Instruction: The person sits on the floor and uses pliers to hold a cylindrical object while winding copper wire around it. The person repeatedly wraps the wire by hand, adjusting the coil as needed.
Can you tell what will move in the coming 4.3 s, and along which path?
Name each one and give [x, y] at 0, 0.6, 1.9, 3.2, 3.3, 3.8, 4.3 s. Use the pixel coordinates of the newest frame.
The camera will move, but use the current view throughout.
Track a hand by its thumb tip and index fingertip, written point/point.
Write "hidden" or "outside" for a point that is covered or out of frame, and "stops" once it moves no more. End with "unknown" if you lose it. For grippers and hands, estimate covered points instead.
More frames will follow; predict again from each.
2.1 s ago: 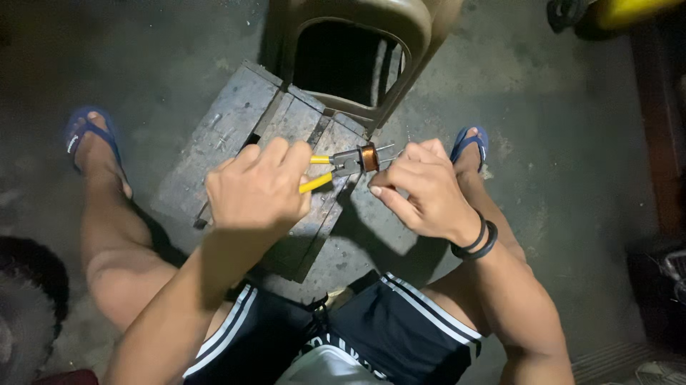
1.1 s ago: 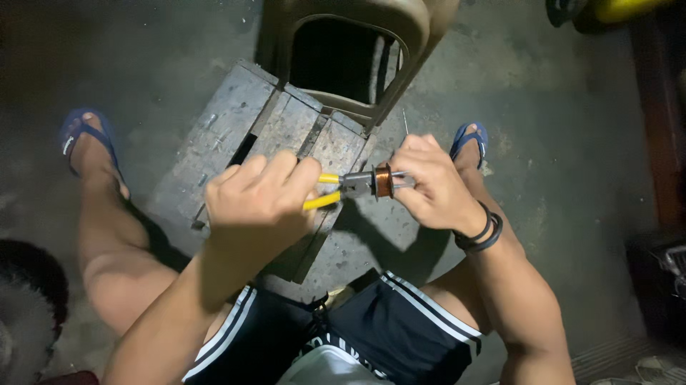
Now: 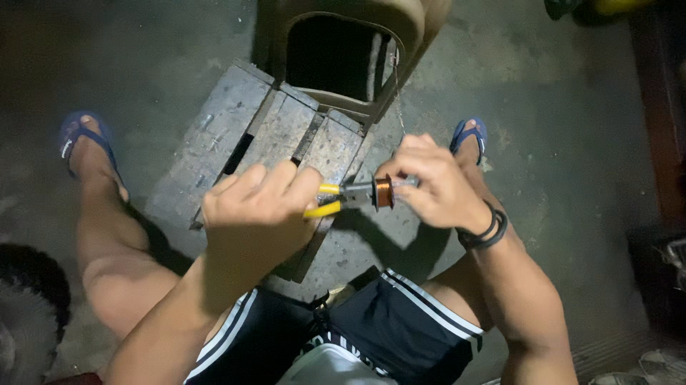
yellow-handled pliers: [342, 197] [344, 194] [346, 201] [315, 163] stops
spool wound with copper wire: [383, 192] [381, 191] [386, 198] [342, 152] [341, 150] stops
left hand: [305, 188]/[298, 201] [278, 177]/[298, 205] [295, 175]/[300, 207] [293, 182]/[289, 167] [291, 181]/[286, 167] stops
right hand: [386, 187]/[380, 188] [399, 184]/[391, 189] [388, 167]/[393, 172] [358, 169]/[370, 182] [356, 169]/[368, 184] [359, 166]/[373, 186] [354, 171]/[369, 188]

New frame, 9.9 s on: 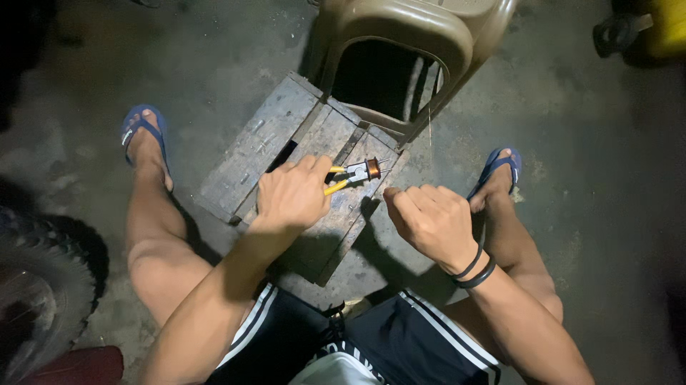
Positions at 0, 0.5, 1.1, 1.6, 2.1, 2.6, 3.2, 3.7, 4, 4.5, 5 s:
yellow-handled pliers: [347, 175] [347, 175] [347, 176] [356, 188] [358, 197] [362, 205] [350, 173] [360, 192] [367, 203] [358, 179] [368, 198]
spool wound with copper wire: [373, 169] [373, 169] [374, 169] [384, 183] [388, 197] [395, 206] [381, 165] [392, 191] [399, 204] [390, 175] [400, 198]
left hand: [322, 190]/[321, 179] [323, 190]/[321, 179] [322, 190]/[320, 178] [329, 197]/[327, 186] [331, 183]/[329, 194] [339, 187]/[332, 204] [321, 179]/[317, 182] [328, 181]/[329, 192] [337, 185]/[333, 197] [330, 179]/[323, 183] [338, 182]/[333, 198]
right hand: [396, 192]/[405, 211] [393, 194]/[402, 209] [396, 191]/[405, 212] [397, 187]/[409, 202] [400, 177]/[406, 184] [396, 176]/[393, 178] [385, 196]/[385, 198] [406, 191]/[407, 187] [400, 173]/[397, 175] [391, 203]/[391, 205] [412, 189]/[409, 188]

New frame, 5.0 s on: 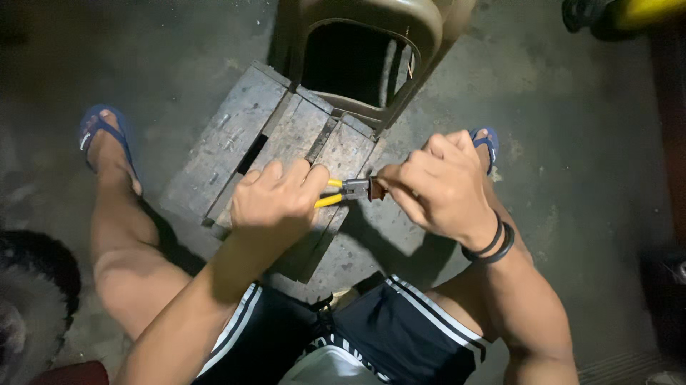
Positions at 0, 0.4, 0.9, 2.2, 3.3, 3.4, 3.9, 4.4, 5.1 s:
yellow-handled pliers: [343, 190] [345, 199] [337, 174] [349, 194] [351, 199] [352, 202] [335, 172] [347, 195] [332, 172]
spool wound with copper wire: [376, 188] [381, 198] [370, 167] [384, 193] [388, 199] [390, 202] [370, 161] [380, 191] [368, 160]
left hand: [310, 177]/[306, 193] [304, 185]/[306, 198] [303, 174]/[302, 182] [314, 178]/[316, 191] [316, 187]/[318, 197] [314, 190]/[316, 202] [309, 182]/[300, 181] [314, 185]/[314, 193] [305, 180]/[297, 185]
right hand: [386, 179]/[384, 178] [377, 173]/[375, 175] [379, 199]/[384, 198] [394, 182]/[394, 181] [395, 174]/[395, 175] [389, 169]/[386, 171] [373, 193]/[375, 193] [387, 183]/[389, 184] [369, 188]/[371, 190]

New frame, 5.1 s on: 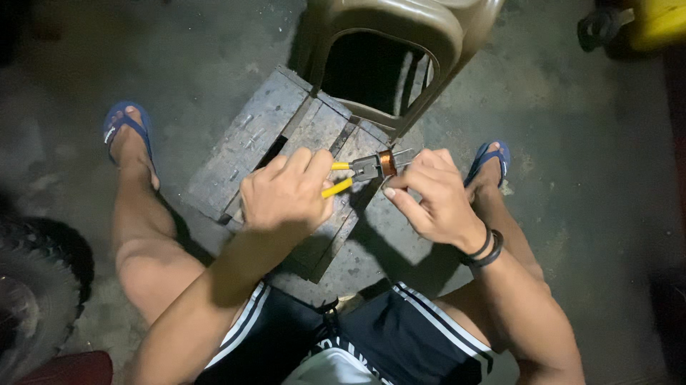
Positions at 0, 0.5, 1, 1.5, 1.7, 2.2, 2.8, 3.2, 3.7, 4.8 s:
yellow-handled pliers: [350, 173] [356, 182] [360, 192] [361, 195] [362, 200] [365, 208] [365, 210] [365, 210] [368, 208] [379, 214]
spool wound with copper wire: [387, 164] [390, 175] [391, 188] [392, 193] [393, 198] [398, 210] [399, 213] [398, 212] [403, 213] [415, 217]
left hand: [324, 180]/[316, 184] [319, 183]/[319, 190] [326, 185]/[325, 196] [330, 185]/[328, 196] [333, 187]/[329, 198] [344, 190]/[335, 201] [344, 192]/[337, 204] [340, 197]/[336, 204] [345, 192]/[344, 188] [360, 210]/[351, 196]
right hand: [386, 190]/[388, 192] [403, 188]/[404, 192] [403, 182]/[407, 192] [408, 184]/[411, 195] [401, 189]/[415, 201] [400, 193]/[407, 201] [401, 195]/[418, 203] [401, 193]/[418, 201] [409, 190]/[404, 192] [417, 189]/[412, 194]

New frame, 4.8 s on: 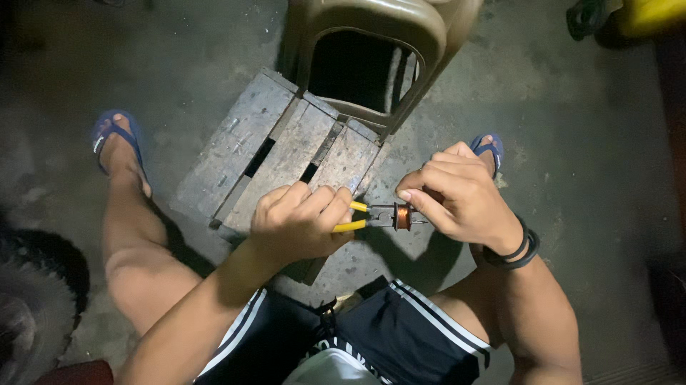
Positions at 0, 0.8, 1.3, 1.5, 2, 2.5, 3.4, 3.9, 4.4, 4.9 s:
yellow-handled pliers: [367, 215] [363, 217] [336, 173] [344, 186] [347, 203] [340, 185] [337, 181] [351, 207] [335, 179] [355, 209]
spool wound with copper wire: [403, 216] [402, 219] [371, 163] [379, 180] [386, 201] [375, 179] [373, 173] [388, 207] [371, 171] [394, 208]
left hand: [348, 211]/[338, 197] [348, 214]/[333, 200] [317, 176]/[306, 159] [327, 187]/[318, 173] [327, 195]/[320, 185] [324, 185]/[314, 174] [313, 181]/[306, 173] [334, 198]/[327, 187] [313, 180]/[305, 167] [335, 201]/[327, 190]
right hand: [403, 188]/[399, 193] [396, 183]/[391, 187] [381, 207]/[384, 203] [404, 201]/[403, 208] [387, 196]/[376, 192] [387, 206]/[392, 209] [377, 202]/[379, 204] [391, 172]/[387, 175] [373, 206]/[379, 207] [393, 170]/[389, 173]

